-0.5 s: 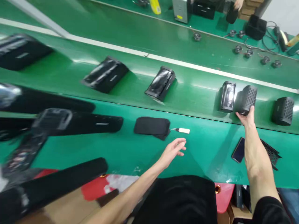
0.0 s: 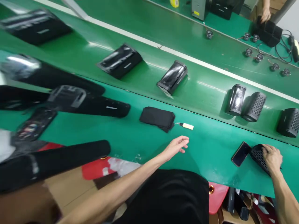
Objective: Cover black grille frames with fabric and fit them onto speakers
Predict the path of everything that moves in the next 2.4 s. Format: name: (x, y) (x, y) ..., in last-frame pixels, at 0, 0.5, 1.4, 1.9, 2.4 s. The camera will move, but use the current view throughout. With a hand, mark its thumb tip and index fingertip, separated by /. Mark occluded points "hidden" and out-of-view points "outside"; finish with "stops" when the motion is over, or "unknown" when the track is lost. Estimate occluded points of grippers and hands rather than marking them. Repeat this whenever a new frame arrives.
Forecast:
black perforated grille frame: (262, 157) (208, 150) (207, 147) stops
black fabric piece: (157, 117) (157, 117) (163, 115) (185, 104) (205, 127)
left hand: (189, 140)/(189, 140) (165, 126)/(168, 126) (172, 115)/(165, 108) (171, 118)/(163, 107) (164, 116)/(150, 110)
right hand: (265, 147)/(263, 148) (212, 136)/(212, 134) (176, 112)/(181, 113) (197, 96)/(201, 98) (215, 124)/(215, 127)

